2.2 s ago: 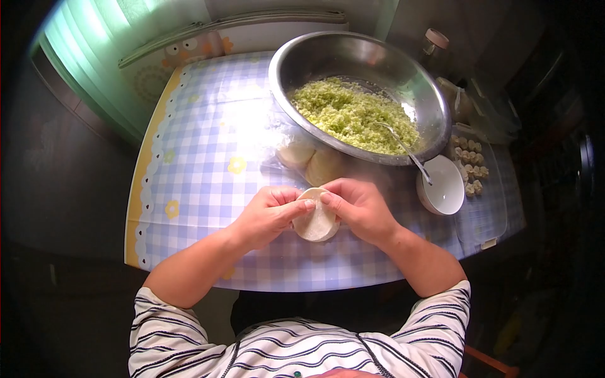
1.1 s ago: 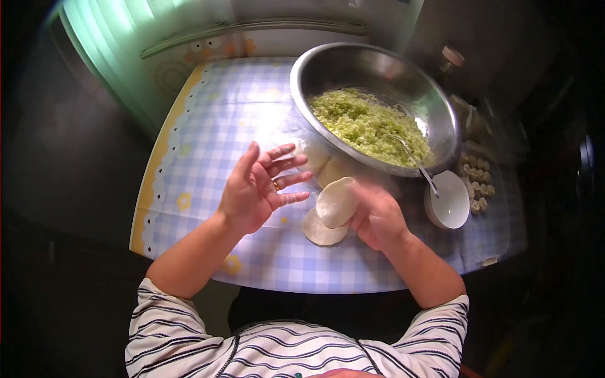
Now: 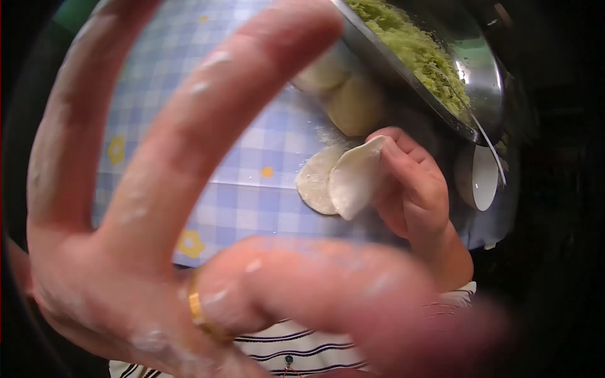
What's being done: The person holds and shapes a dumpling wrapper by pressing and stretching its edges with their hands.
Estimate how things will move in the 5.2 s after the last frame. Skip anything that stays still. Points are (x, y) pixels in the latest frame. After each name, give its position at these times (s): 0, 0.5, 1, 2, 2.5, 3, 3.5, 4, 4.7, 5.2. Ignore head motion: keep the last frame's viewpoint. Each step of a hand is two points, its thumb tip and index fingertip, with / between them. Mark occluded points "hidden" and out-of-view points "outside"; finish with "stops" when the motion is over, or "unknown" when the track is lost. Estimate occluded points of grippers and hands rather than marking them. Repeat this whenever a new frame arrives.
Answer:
round white dumpling wrapper: (357, 177) (356, 178) (357, 180) (393, 193) (364, 189) (355, 192) (361, 196) (363, 199) (360, 194) (364, 192)
left hand: (39, 137)/outside (25, 152)/outside unknown
right hand: (394, 142)/(366, 141) (391, 143)/(363, 142) (393, 144)/(366, 144) (411, 170)/(383, 166) (387, 167)/(377, 155) (378, 168)/(370, 172) (387, 171)/(375, 176) (395, 180)/(381, 187) (384, 183)/(372, 186) (393, 179)/(377, 182)

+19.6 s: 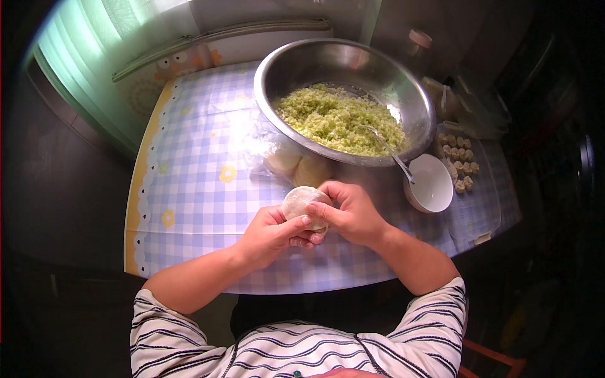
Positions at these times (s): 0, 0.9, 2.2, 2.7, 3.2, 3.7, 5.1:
round white dumpling wrapper: (306, 209) (308, 209) (310, 216) (311, 216) (312, 219) stops
right hand: (312, 206)/(311, 208) (317, 193)/(311, 203) (312, 202)/(313, 211) (317, 195)/(312, 206) (316, 200)/(310, 207) stops

